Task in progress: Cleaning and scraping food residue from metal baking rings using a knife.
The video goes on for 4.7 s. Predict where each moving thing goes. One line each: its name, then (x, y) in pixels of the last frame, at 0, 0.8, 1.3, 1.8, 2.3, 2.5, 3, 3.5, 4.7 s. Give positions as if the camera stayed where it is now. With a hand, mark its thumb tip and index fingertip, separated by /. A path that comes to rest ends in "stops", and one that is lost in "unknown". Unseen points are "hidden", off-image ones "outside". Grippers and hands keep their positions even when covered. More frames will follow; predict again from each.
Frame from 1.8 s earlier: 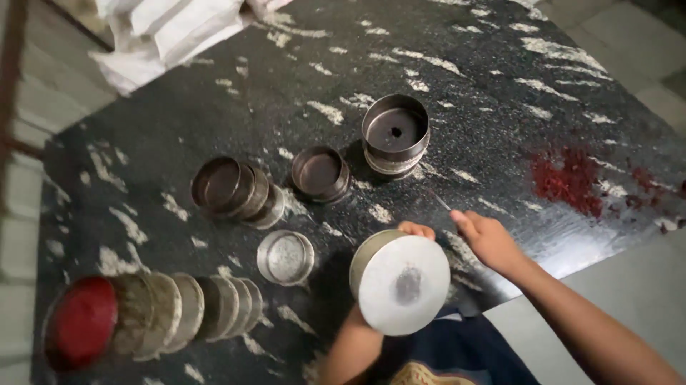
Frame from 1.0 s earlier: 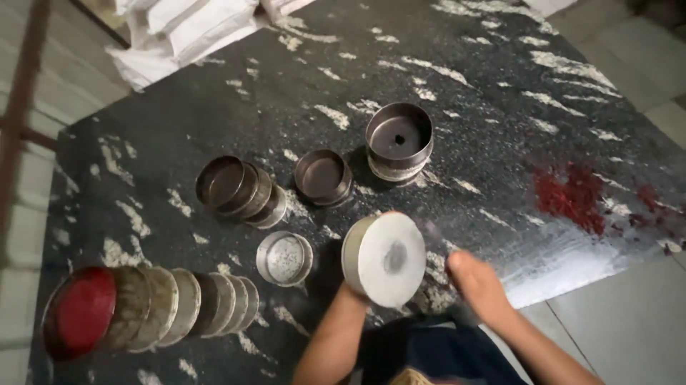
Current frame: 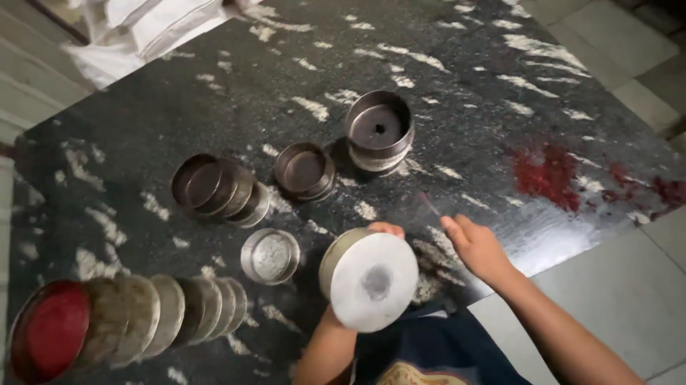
large silver baking tin: (369, 279) (368, 277) (375, 257) (400, 249) (413, 262) (404, 261) (399, 257) (398, 264) (372, 246)
black-handled knife: (439, 217) (575, 264) (568, 296) (545, 287) (413, 287) (416, 286) (427, 288) (424, 298) (447, 251)
left hand: (317, 260)/(325, 252) (345, 259)/(354, 253) (351, 255)/(358, 244) (378, 262)/(370, 245) (404, 275)/(392, 239) (395, 280)/(376, 238) (391, 284)/(374, 250) (393, 285)/(379, 256) (371, 270)/(349, 247)
right hand: (444, 225)/(449, 240) (585, 257)/(572, 279) (572, 289)/(565, 314) (546, 274)/(536, 267) (420, 292)/(402, 270) (418, 272)/(407, 256) (419, 267)/(408, 253) (414, 275)/(404, 265) (443, 276)/(448, 246)

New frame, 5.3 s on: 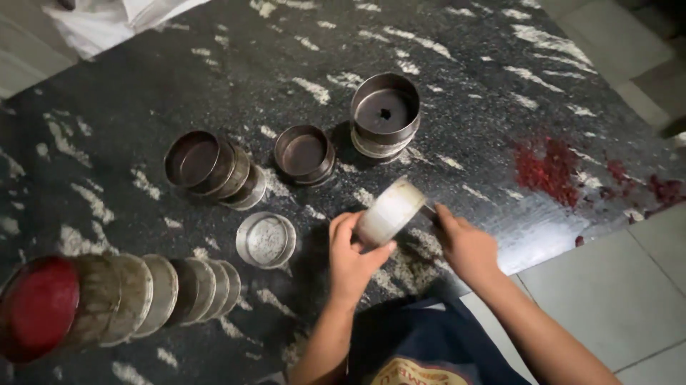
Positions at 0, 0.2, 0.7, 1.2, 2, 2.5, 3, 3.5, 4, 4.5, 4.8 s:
large silver baking tin: (389, 214) (391, 214) (346, 207) (341, 299) (358, 312) (385, 297) (354, 268) (366, 241) (365, 256) (339, 145) (375, 83)
black-handled knife: (436, 217) (405, 274) (408, 275) (434, 229) (443, 220) (440, 243) (461, 236) (448, 262) (455, 226) (433, 261) (444, 257)
left hand: (391, 245)/(364, 214) (388, 244)/(363, 215) (344, 237)/(323, 214) (352, 252)/(362, 206) (375, 248)/(390, 216) (387, 241)/(400, 216) (342, 213)/(342, 197) (364, 201)/(349, 175) (333, 192)/(327, 170) (309, 149)/(316, 135) (338, 115)/(342, 111)
right hand: (432, 235)/(436, 210) (406, 266)/(398, 245) (434, 293)/(412, 267) (443, 265)/(434, 229) (444, 230)/(449, 236) (444, 251)/(447, 250) (471, 245)/(462, 259) (454, 255)/(447, 266) (458, 234)/(456, 251) (441, 268)/(448, 275) (450, 259)/(448, 277)

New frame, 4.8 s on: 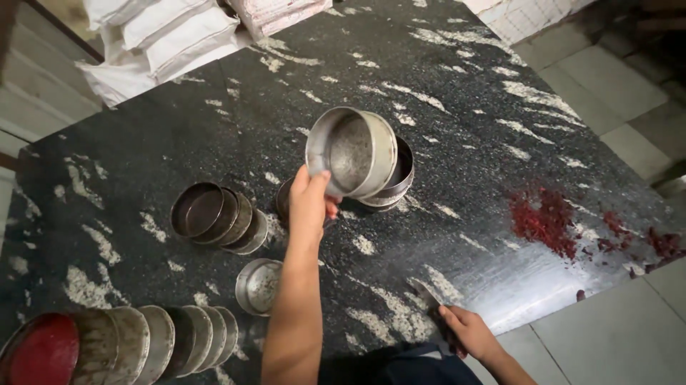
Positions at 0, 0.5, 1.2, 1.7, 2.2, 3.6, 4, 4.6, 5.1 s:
large silver baking tin: (350, 153) (380, 148) stops
black-handled knife: (437, 306) (440, 302) (441, 292) (410, 311) (387, 356) (467, 294) (373, 313) (442, 270) (369, 283)
small dark baking tin: (284, 199) (284, 199) (284, 199) (284, 199) (284, 199) (314, 211) (332, 215) (350, 230) (345, 235)
left hand: (324, 172)/(328, 167) (352, 159)/(353, 158) (313, 310)/(320, 310) (288, 317)/(295, 313) (305, 308)/(312, 304) (290, 243)/(293, 246) (304, 251)/(300, 246) (364, 242)/(351, 219) (373, 245)/(367, 224)
right hand: (443, 309)/(442, 327) (443, 301)/(438, 318) (442, 306)/(442, 305) (414, 331)/(412, 302) (399, 360)/(398, 344) (466, 318)/(463, 291) (385, 326)/(371, 311) (450, 278)/(456, 270) (376, 286)/(375, 291)

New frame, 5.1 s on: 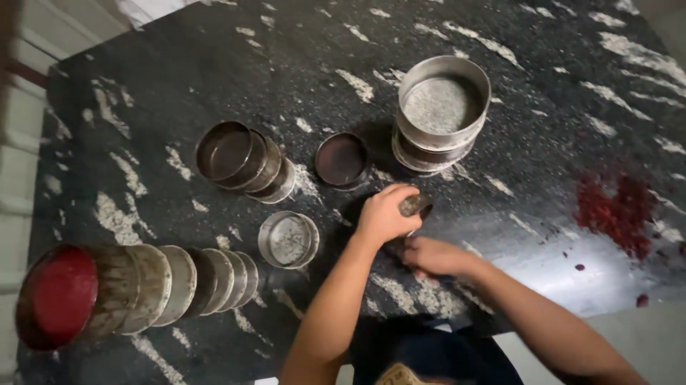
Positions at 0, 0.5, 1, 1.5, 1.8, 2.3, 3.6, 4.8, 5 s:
black-handled knife: (402, 246) (411, 244) (426, 239) (436, 246) (437, 254) (399, 260) (442, 251) (419, 241) (399, 264)
small dark baking tin: (407, 214) (405, 209) (405, 213) (400, 215) (400, 220) (394, 226) (394, 216) (386, 221) (389, 227)
left hand: (416, 211)/(414, 187) (412, 210)/(410, 186) (412, 219)/(410, 190) (412, 223)/(405, 200) (410, 219)/(402, 196) (405, 221)/(396, 198) (402, 226)/(396, 203) (397, 227)/(387, 200) (397, 219)/(386, 199)
right hand: (410, 251)/(406, 254) (410, 249)/(412, 254) (422, 244)/(424, 247) (414, 240)/(413, 246) (410, 236)/(413, 247) (405, 263)/(407, 266) (417, 236)/(418, 244) (416, 240)/(421, 239) (403, 262)/(405, 266)

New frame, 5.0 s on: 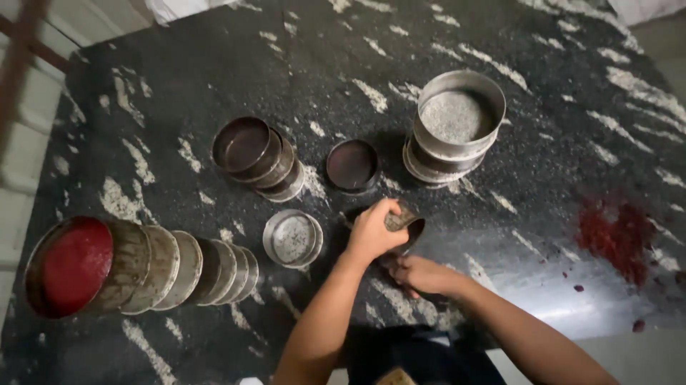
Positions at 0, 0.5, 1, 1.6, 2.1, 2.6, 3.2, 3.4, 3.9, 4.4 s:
black-handled knife: (401, 272) (417, 248) (436, 264) (430, 264) (401, 261) (427, 241) (432, 265) (401, 268) (425, 245) (408, 258)
right hand: (405, 270)/(407, 274) (414, 253)/(417, 262) (410, 245)/(414, 260) (401, 252)/(409, 264) (401, 260)/(407, 270) (417, 253)/(423, 257) (417, 252)/(421, 250) (402, 265)/(407, 274) (417, 249)/(424, 245) (405, 264)/(401, 268)

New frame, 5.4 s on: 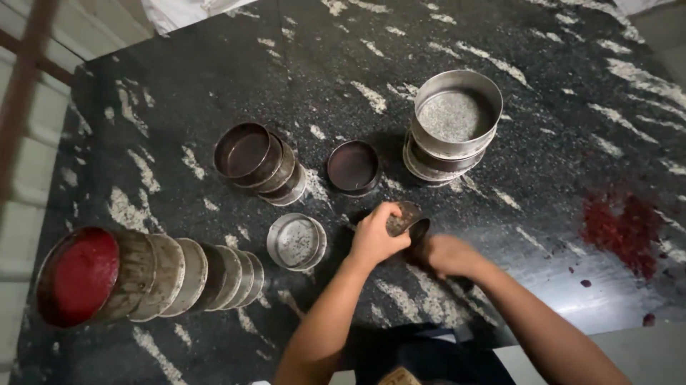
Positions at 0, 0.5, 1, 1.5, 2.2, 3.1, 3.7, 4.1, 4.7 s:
black-handled knife: (431, 260) (413, 279) (426, 248) (407, 268) (426, 269) (408, 272) (425, 271) (460, 250) (425, 277)
small dark baking tin: (405, 225) (404, 226) (399, 234) (401, 228) (397, 221) (391, 207) (392, 222) (392, 235) (413, 243)
left hand: (407, 230)/(397, 211) (405, 232)/(394, 212) (403, 241)/(392, 221) (401, 238)/(392, 214) (395, 231)/(385, 210) (396, 222)/(381, 202) (395, 223)/(376, 202) (399, 267)/(406, 236) (401, 255)/(394, 224)
right hand: (420, 252)/(422, 253) (402, 269)/(405, 275) (424, 256)/(428, 253) (407, 266)/(406, 274) (403, 260)/(404, 269) (415, 282)/(413, 264) (426, 267)/(428, 256) (449, 257)/(450, 270) (431, 287)/(413, 258)

